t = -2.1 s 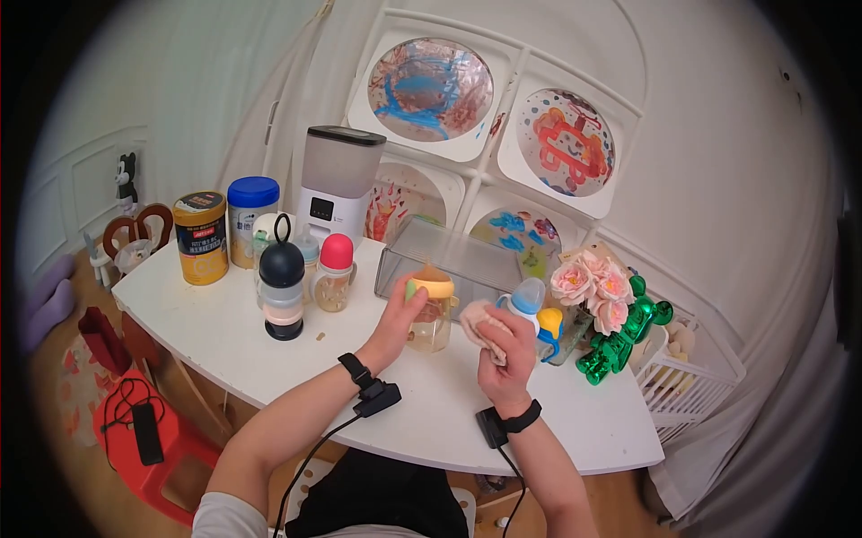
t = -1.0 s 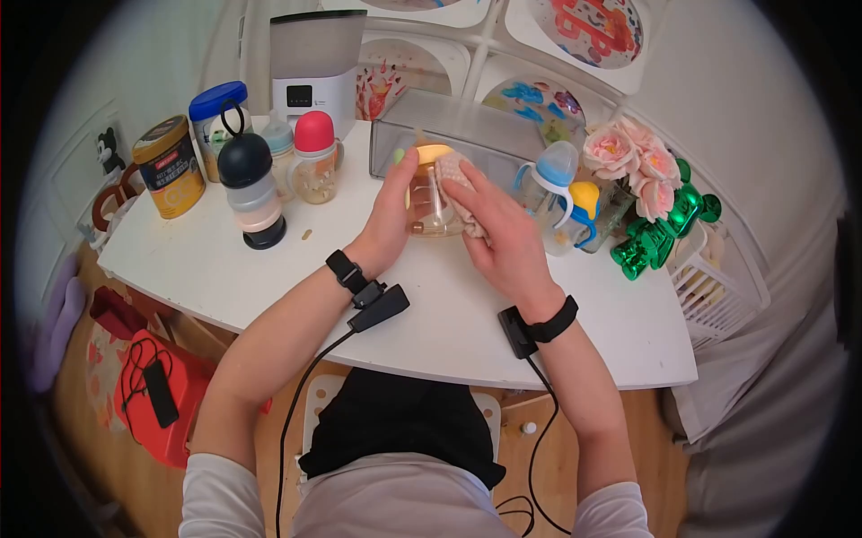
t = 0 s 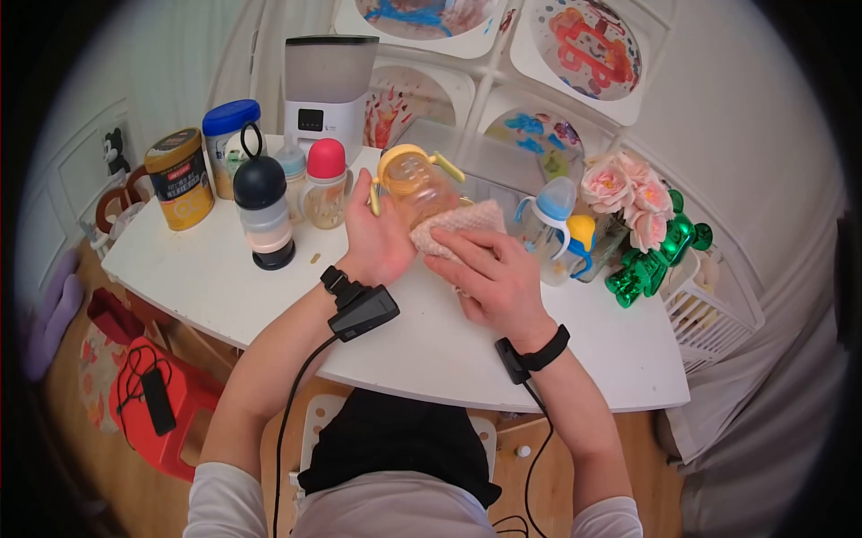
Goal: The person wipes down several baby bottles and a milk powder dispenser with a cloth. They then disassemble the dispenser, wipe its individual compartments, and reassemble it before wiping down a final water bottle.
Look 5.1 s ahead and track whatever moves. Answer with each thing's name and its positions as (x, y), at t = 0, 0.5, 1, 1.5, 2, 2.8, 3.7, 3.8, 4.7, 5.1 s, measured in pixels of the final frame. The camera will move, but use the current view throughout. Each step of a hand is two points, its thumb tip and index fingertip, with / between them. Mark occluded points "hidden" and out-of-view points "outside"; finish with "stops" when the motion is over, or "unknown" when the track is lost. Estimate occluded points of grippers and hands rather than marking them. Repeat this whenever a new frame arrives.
clear baby bottle with yellow collar and green handles: (420, 188) (446, 218) (456, 219) (439, 202) (428, 194) (419, 183) (446, 207) (433, 201) (442, 203) (412, 182)
pink cloth: (458, 226) (537, 210) (503, 222) (481, 233) (463, 229) (486, 233) (497, 237) (487, 245) (486, 233) (473, 235)
left hand: (369, 166)/(429, 165) (414, 178)/(435, 175) (447, 199)/(451, 179) (404, 172)/(429, 167) (386, 175)/(437, 178) (372, 159)/(424, 161) (441, 190)/(432, 174) (434, 186)/(415, 173) (454, 217)/(417, 166) (400, 170)/(388, 160)
right hand: (465, 272)/(433, 257) (545, 229)/(548, 194) (495, 228)/(508, 195) (478, 253)/(477, 215) (472, 263)/(441, 244) (488, 249)/(483, 219) (489, 248)/(506, 217) (487, 263)/(493, 233) (486, 248)/(488, 221) (475, 262)/(469, 230)

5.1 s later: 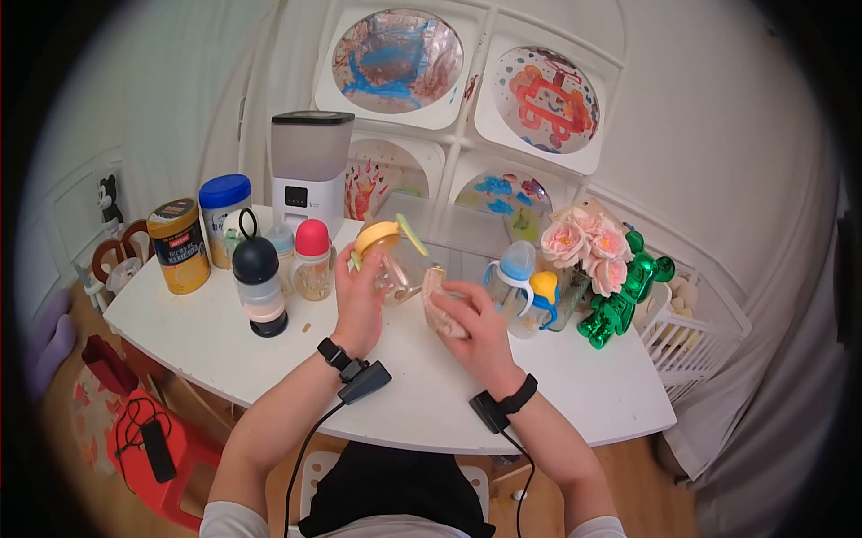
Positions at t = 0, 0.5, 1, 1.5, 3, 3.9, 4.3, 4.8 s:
clear baby bottle with yellow collar and green handles: (387, 260) (392, 271) (381, 262) (429, 304) (401, 277) (398, 277) (426, 299) (412, 284)
pink cloth: (440, 304) (425, 331) (424, 329) (462, 284) (436, 296) (456, 314) (463, 286) (442, 305)
left hand: (375, 251)/(366, 240) (361, 249)/(398, 250) (351, 242)/(386, 237) (416, 276)/(434, 264) (379, 256)/(420, 263) (365, 254)/(406, 256) (409, 277)/(431, 271) (383, 264)/(409, 257)
right hand: (445, 326)/(436, 300) (437, 350)/(420, 336) (443, 343)/(422, 325) (465, 307)/(467, 266) (445, 333)/(416, 304) (464, 324)/(451, 306) (470, 308)/(464, 273) (450, 326)/(438, 299)

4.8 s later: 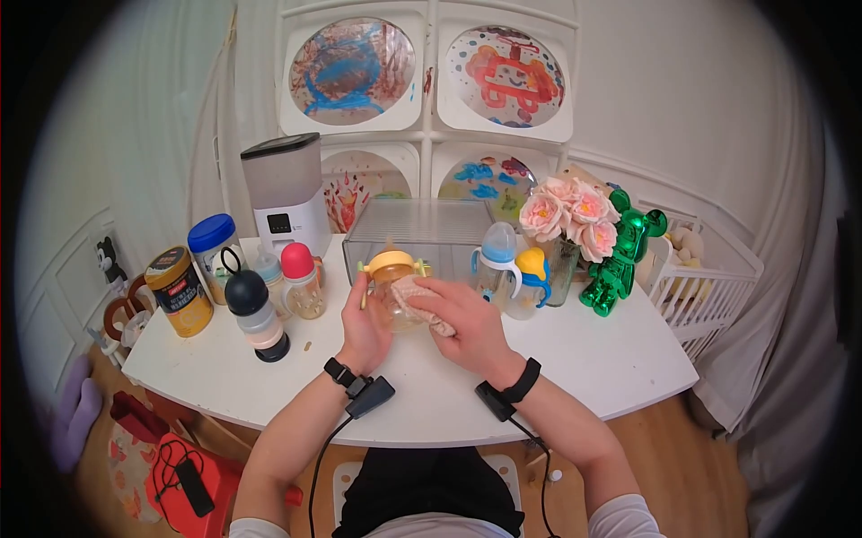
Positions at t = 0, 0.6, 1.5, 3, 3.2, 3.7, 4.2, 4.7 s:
clear baby bottle with yellow collar and green handles: (395, 286) (379, 278) (381, 271) (405, 286) (408, 287) (399, 284) (383, 275) (369, 270)
pink cloth: (422, 303) (420, 287) (441, 302) (448, 280) (448, 283) (445, 283) (428, 293) (415, 296)
left hand: (361, 272)/(388, 260) (347, 273)/(381, 262) (369, 266)/(373, 252) (418, 293)/(391, 258) (408, 287)/(396, 260) (399, 282)/(385, 251) (363, 264)/(382, 254) (342, 258)/(375, 252)
right hand: (435, 321)/(415, 297) (427, 325)/(394, 304) (452, 306)/(438, 283) (448, 302)/(448, 262) (450, 302)/(452, 263) (451, 298)/(448, 264) (441, 311)/(427, 280) (432, 334)/(398, 318)

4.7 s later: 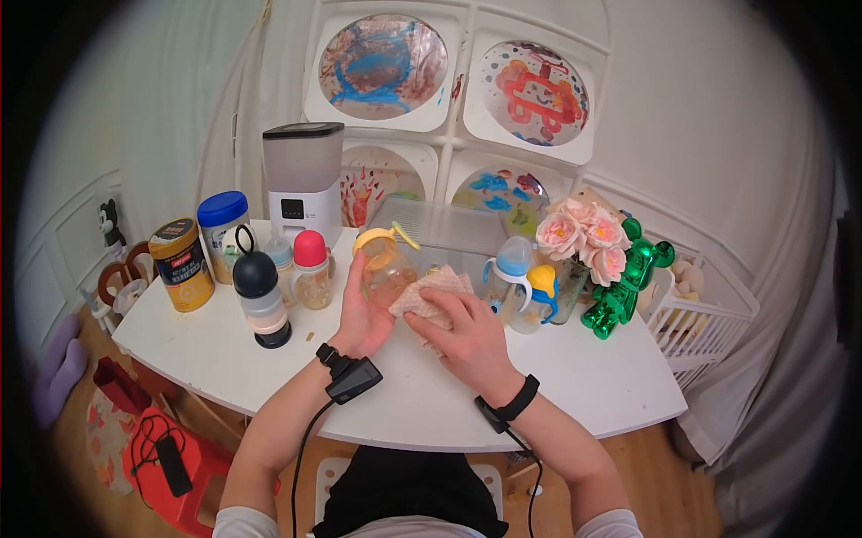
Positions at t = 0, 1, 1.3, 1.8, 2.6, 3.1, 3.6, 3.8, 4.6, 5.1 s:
clear baby bottle with yellow collar and green handles: (385, 268) (417, 289) (408, 281) (401, 280) (415, 294) (416, 291) (419, 299) (403, 282) (389, 275) (396, 280)
pink cloth: (431, 299) (462, 291) (450, 295) (438, 310) (463, 289) (453, 294) (444, 287) (431, 297) (423, 315) (439, 323)
left hand: (360, 252)/(392, 250) (402, 269)/(418, 271) (390, 264)/(408, 265) (383, 266)/(400, 271) (393, 269)/(406, 262) (425, 289)/(409, 255) (424, 295)/(419, 278) (393, 272)/(416, 268) (353, 253)/(392, 260) (358, 259)/(396, 258)
right hand: (442, 338)/(412, 318) (463, 308)/(464, 275) (455, 310)/(455, 287) (435, 344)/(404, 321) (456, 309)/(462, 271) (456, 317)/(449, 276) (454, 318)/(440, 278) (445, 329)/(422, 295) (433, 349)/(405, 325) (440, 338)/(430, 322)

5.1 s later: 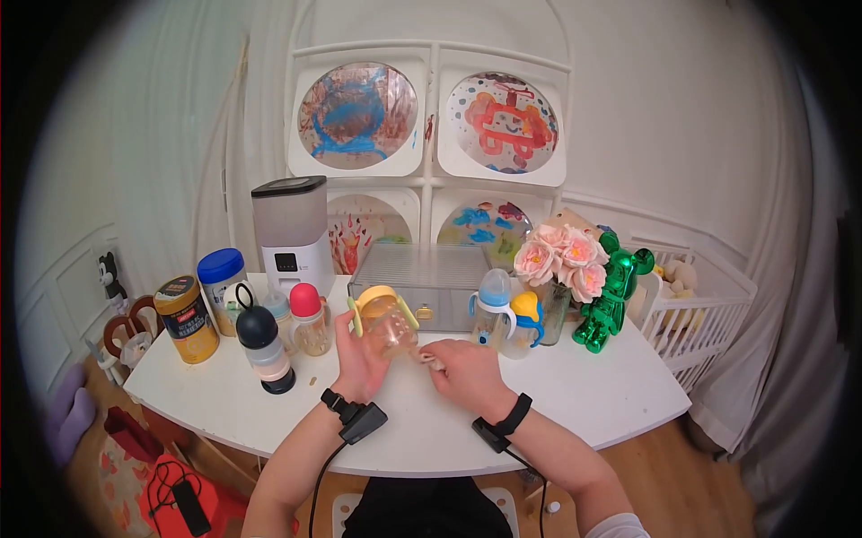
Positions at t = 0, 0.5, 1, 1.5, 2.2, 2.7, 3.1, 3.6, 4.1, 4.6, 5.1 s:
clear baby bottle with yellow collar and green handles: (385, 323) (415, 350) (408, 339) (400, 329) (381, 319) (375, 322) (398, 332) (413, 339) (401, 329) (386, 322) (380, 319)
pink cloth: (430, 358) (435, 322) (429, 323) (422, 341) (405, 337) (409, 371) (458, 316) (446, 320) (438, 330) (419, 341) (408, 352)
left hand: (349, 307)/(384, 302) (408, 329)/(416, 314) unknown
right hand: (432, 372)/(421, 358) (454, 342)/(441, 314) (443, 354)/(423, 322) (439, 361)/(416, 337) (422, 374)/(384, 363) (428, 384)/(402, 371) (464, 326)/(458, 301) (440, 338)/(444, 302) (440, 346)/(432, 317) (433, 361)/(409, 341) (427, 377)/(389, 369)

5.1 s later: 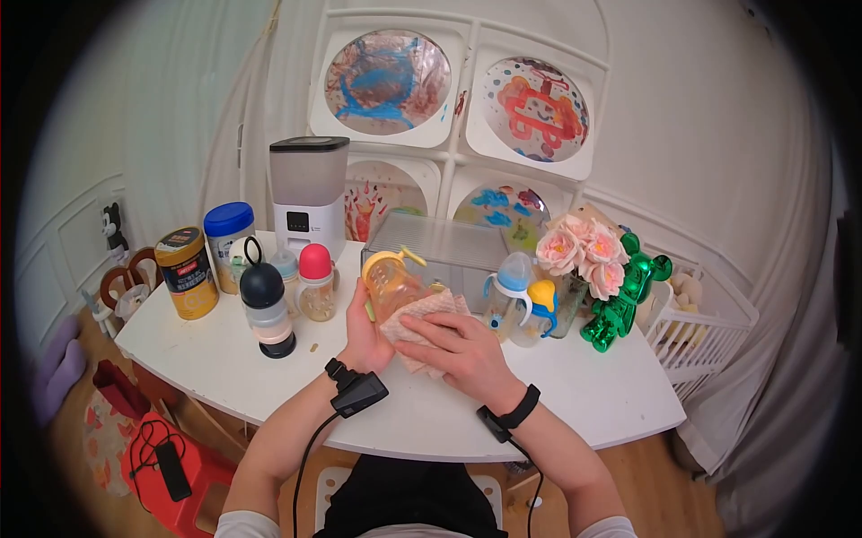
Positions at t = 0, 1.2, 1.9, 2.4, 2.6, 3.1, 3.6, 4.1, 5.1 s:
clear baby bottle with yellow collar and green handles: (395, 289) (420, 308) (402, 294) (421, 302) (422, 301) (412, 294) (398, 289) (417, 308) (416, 306)
pink cloth: (423, 327) (462, 312) (447, 316) (463, 314) (461, 316) (459, 320) (432, 337) (468, 305) (437, 326)
left hand: (361, 275)/(405, 269) (389, 277)/(429, 283) (391, 273)/(390, 270) (435, 312)/(406, 268) (437, 316)/(409, 268) (417, 296)/(390, 263) (372, 270)/(404, 271) (393, 282)/(415, 277) (402, 284)/(418, 286)
right hand: (439, 355)/(403, 343) (459, 324)/(460, 296) (446, 330)/(456, 310) (454, 326)/(461, 297) (456, 318)/(459, 295) (454, 329)/(449, 306) (440, 364)/(418, 348) (465, 319)/(463, 288) (445, 354)/(424, 333)

